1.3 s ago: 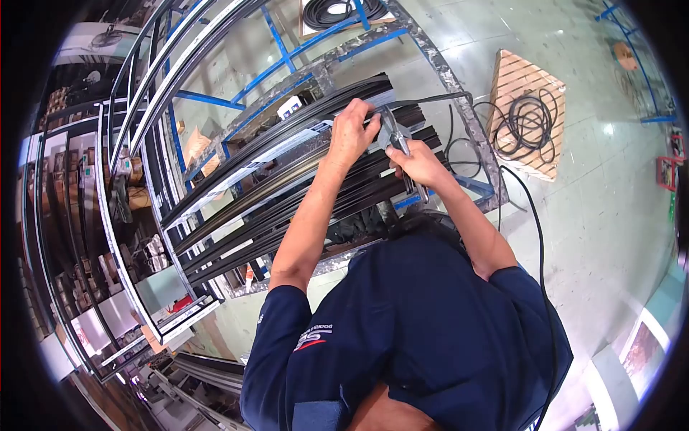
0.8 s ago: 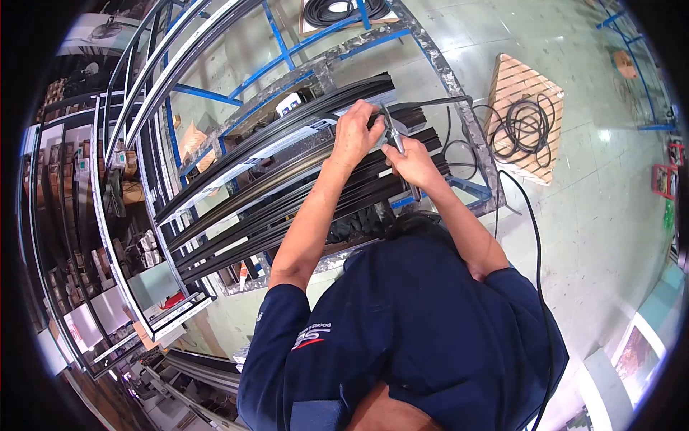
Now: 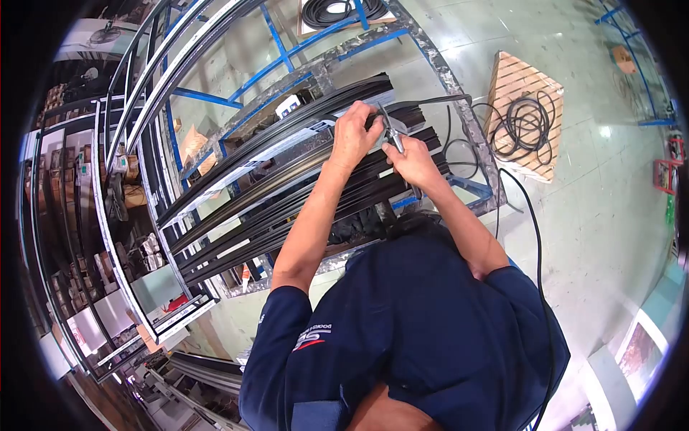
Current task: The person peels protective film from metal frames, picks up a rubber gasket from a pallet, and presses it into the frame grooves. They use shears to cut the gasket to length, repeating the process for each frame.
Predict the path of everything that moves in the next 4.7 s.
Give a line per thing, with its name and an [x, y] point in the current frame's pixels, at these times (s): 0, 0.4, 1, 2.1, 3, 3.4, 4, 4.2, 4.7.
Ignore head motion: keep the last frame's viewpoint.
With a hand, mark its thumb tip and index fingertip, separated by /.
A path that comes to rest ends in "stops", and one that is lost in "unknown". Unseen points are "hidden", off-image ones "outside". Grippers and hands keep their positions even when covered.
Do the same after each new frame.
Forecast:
metal gasket shears: [394, 138] [396, 138] [394, 124] [543, 141] [580, 386] [605, 214] [413, 106] [431, 105] [585, 32]
long black rubber gasket strip: [441, 99] [443, 98] [448, 97] [464, 124] [417, 159] [426, 142] [310, 132] [305, 128] [269, 76]
left hand: [380, 120]/[374, 113] [380, 121]/[374, 113] [385, 110]/[378, 98] [347, 149]/[339, 141] [247, 196]/[244, 195] [254, 197]/[256, 194] [179, 173]/[177, 172] [154, 194]/[154, 191] [118, 270]/[117, 255]
right hand: [385, 147]/[394, 153] [387, 146]/[396, 151] [390, 139]/[397, 143] [528, 150]/[526, 149] [594, 385]/[602, 382] [584, 210]/[590, 203] [417, 127]/[418, 119] [435, 131]/[441, 113] [572, 33]/[590, 39]

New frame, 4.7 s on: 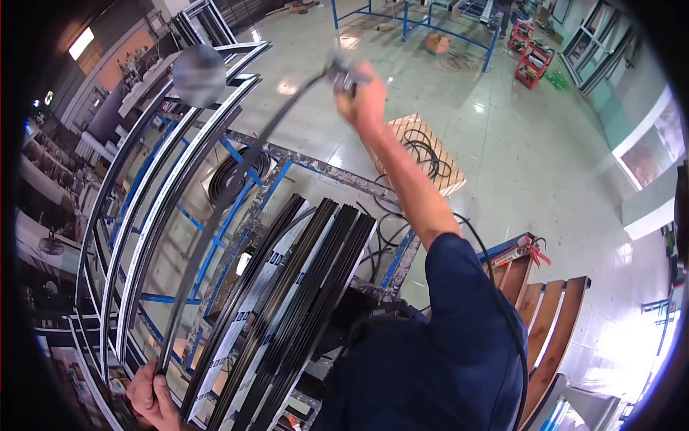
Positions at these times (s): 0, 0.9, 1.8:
metal gasket shears: [343, 75] [313, 81] [295, 218]
long black rubber gasket strip: [253, 154] [257, 155] [259, 301]
left hand: [157, 373]/[153, 364] [159, 347]/[160, 349] [219, 392]/[219, 392]
right hand: [340, 82]/[346, 75] [310, 109]/[311, 98] [306, 227]/[303, 217]

